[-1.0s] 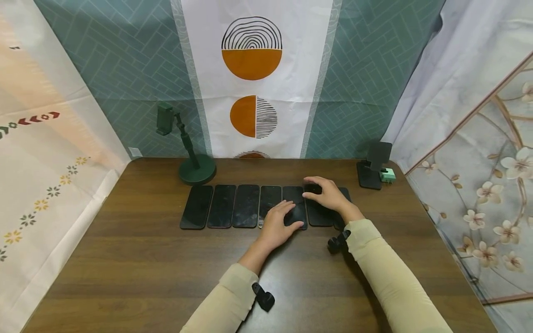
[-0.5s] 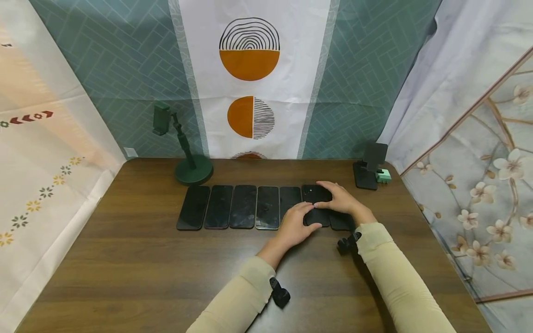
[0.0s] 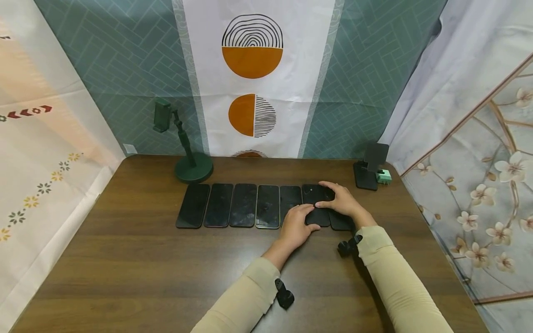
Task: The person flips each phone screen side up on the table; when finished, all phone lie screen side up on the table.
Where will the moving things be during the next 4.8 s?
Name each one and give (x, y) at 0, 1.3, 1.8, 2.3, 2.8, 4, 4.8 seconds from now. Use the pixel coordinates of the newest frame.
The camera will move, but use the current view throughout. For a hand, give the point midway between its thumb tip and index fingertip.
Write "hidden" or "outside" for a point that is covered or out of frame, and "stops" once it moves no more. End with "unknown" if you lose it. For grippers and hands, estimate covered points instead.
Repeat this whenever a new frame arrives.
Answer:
left hand: (315, 217) (314, 210) (308, 212) (314, 216) (315, 217) (339, 221) (338, 222)
right hand: (315, 193) (315, 185) (310, 190) (312, 193) (312, 194) (338, 194) (346, 191)

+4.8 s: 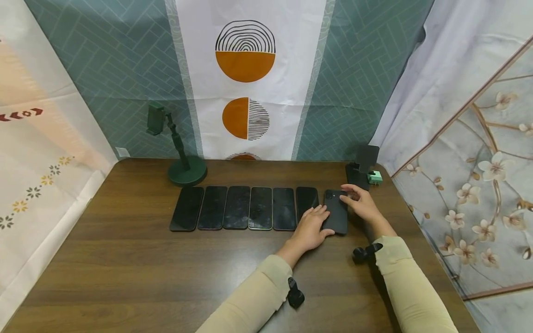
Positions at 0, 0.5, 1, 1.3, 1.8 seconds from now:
black smartphone: (336, 212) (335, 211) (330, 209) (323, 205) (325, 208)
left hand: (331, 222) (333, 222) (330, 217) (324, 213) (320, 216)
right hand: (338, 192) (342, 191) (334, 190) (325, 192) (321, 199)

